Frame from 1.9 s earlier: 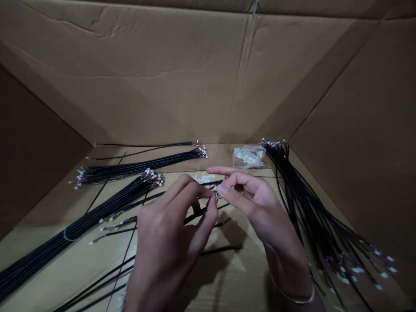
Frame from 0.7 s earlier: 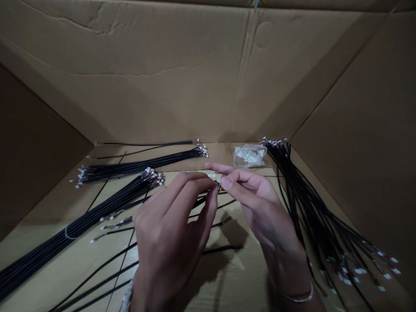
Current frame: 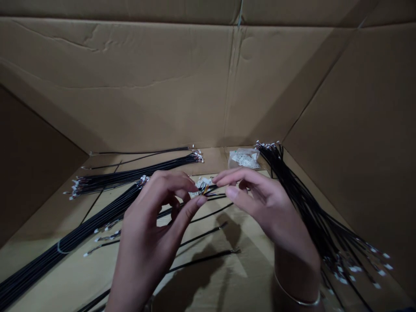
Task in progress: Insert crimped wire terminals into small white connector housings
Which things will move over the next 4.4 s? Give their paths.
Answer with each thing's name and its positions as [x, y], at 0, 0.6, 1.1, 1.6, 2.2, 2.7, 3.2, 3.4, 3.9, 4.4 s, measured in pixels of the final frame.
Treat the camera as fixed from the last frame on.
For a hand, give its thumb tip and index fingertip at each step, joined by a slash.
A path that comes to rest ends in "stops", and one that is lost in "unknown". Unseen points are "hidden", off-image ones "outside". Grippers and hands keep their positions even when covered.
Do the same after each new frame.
black cable with colored wires: [170, 211] [187, 219] [172, 224] [173, 237] [178, 226] [175, 225] [176, 222] [178, 221] [184, 216] [192, 209]
small white connector housing: [202, 185] [212, 190] [213, 193] [210, 193] [207, 191] [209, 197] [212, 198] [211, 192] [223, 180] [229, 189]
left hand: [213, 199]/[203, 198] [207, 204]/[209, 200] [200, 195]/[209, 210] [211, 189]/[208, 205] [209, 191]/[203, 204] [211, 193]/[203, 203] [212, 197]/[203, 195] [202, 187]/[201, 192] [219, 200]/[224, 202] [229, 205]/[226, 215]
right hand: [221, 188]/[217, 189] [210, 193]/[213, 197] [202, 189]/[208, 191] [207, 191]/[207, 196] [210, 193]/[213, 199] [210, 200]/[211, 201] [210, 192]/[210, 199] [216, 189]/[213, 176] [225, 201]/[223, 186] [222, 188]/[226, 194]

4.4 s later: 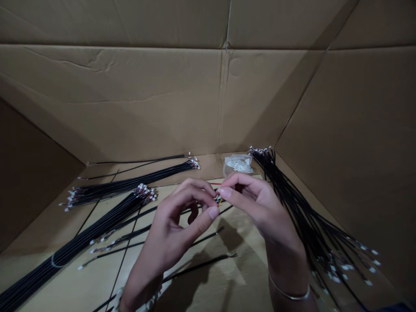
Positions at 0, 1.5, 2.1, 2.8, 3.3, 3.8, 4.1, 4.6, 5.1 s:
black cable with colored wires: [186, 211] [171, 215] [170, 212] [173, 212] [171, 212] [173, 215] [172, 216] [172, 215] [172, 212]
small white connector housing: [219, 192] [204, 190] stops
left hand: [220, 206]/[216, 215] [201, 192]/[200, 204] [204, 192]/[203, 203] [202, 192]/[201, 199] stops
right hand: [213, 191]/[217, 197] [199, 189]/[205, 197] [200, 188]/[203, 195] [202, 185]/[208, 194] [197, 188]/[207, 194] [201, 184]/[205, 190] [200, 184]/[206, 191] [199, 185]/[206, 192] [198, 188]/[205, 192]

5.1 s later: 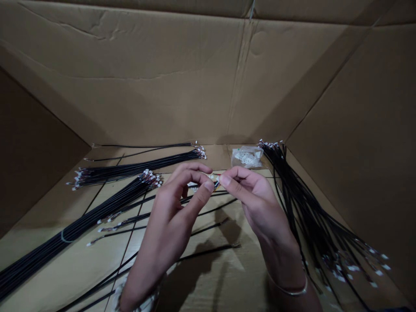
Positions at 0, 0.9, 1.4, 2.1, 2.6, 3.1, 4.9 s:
black cable with colored wires: [185, 201] [180, 201] [180, 202] [199, 211] [187, 203] [184, 203] [288, 161]
small white connector housing: [220, 179] [213, 177] [215, 170] [231, 178] [226, 179] [223, 182] outside
left hand: [215, 180]/[214, 191] [211, 177]/[209, 185] [210, 183]/[208, 184] [227, 192]/[228, 198] [220, 189]/[218, 196] [218, 188]/[216, 199] unknown
right hand: [214, 177]/[220, 182] [218, 176]/[215, 183] [220, 179]/[219, 186] [227, 177]/[230, 185] [220, 180]/[228, 188] [217, 181]/[225, 191] [276, 145]/[260, 152]

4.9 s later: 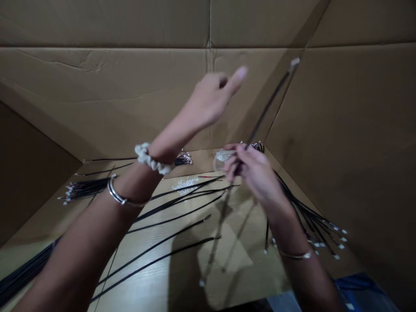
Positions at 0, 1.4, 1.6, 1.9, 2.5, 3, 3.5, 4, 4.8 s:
black cable with colored wires: [153, 247] hidden [103, 206] [125, 202] [142, 195] [139, 194] [140, 193] [144, 191] [144, 189]
small white connector housing: hidden hidden hidden [193, 150] [186, 157] [183, 157] hidden hidden hidden
right hand: [230, 144]/[222, 151] [190, 180]/[191, 176] [189, 172]/[191, 169] [189, 147]/[189, 151] [183, 150]/[185, 157] [182, 154]/[183, 155] [172, 161]/[171, 159] [172, 163]/[170, 164] [173, 158]/[175, 161]

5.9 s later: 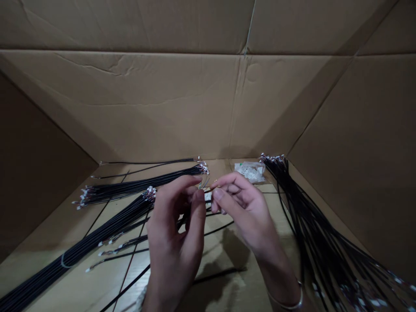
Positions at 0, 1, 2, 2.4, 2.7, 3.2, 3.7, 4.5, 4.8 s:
black cable with colored wires: [179, 225] [184, 226] [172, 218] [178, 218] [176, 221] [175, 222] [172, 224] [178, 228] [178, 228]
small white connector housing: hidden hidden hidden [223, 187] [219, 191] [217, 192] [216, 192] [218, 195] [218, 196]
left hand: [199, 195]/[201, 178] [210, 194]/[215, 196] [202, 184]/[205, 196] [208, 192]/[211, 200] [207, 196]/[211, 205] [205, 196]/[209, 205] [205, 198]/[209, 205] [204, 197]/[213, 199] [203, 196]/[213, 197]
right hand: [210, 190]/[213, 193] [214, 190]/[211, 196] [206, 181]/[209, 182] [222, 182]/[220, 186] [219, 189]/[217, 189] [216, 188]/[217, 191] [212, 192]/[216, 195] [214, 201]/[213, 197] [214, 205]/[213, 196]

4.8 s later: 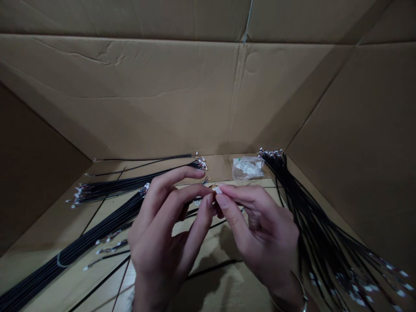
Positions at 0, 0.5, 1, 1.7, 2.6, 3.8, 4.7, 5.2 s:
black cable with colored wires: [177, 225] [170, 221] [170, 221] [173, 221] [176, 222] [181, 222] [186, 220] [186, 222]
small white connector housing: [218, 191] [215, 193] [197, 181] [213, 186] [209, 182] [205, 174] [199, 170] hidden
left hand: [203, 192]/[213, 192] [200, 192]/[208, 199] [195, 183]/[201, 189] [199, 187]/[208, 188] [199, 185]/[208, 184] [199, 184]/[205, 178] [202, 187]/[213, 179] [205, 189]/[218, 180]
right hand: [214, 201]/[213, 191] [222, 182]/[221, 178] [209, 183]/[211, 188] [203, 189]/[210, 186] [211, 177]/[211, 189] [214, 178]/[216, 184] [214, 177]/[214, 180] [218, 184]/[212, 191]

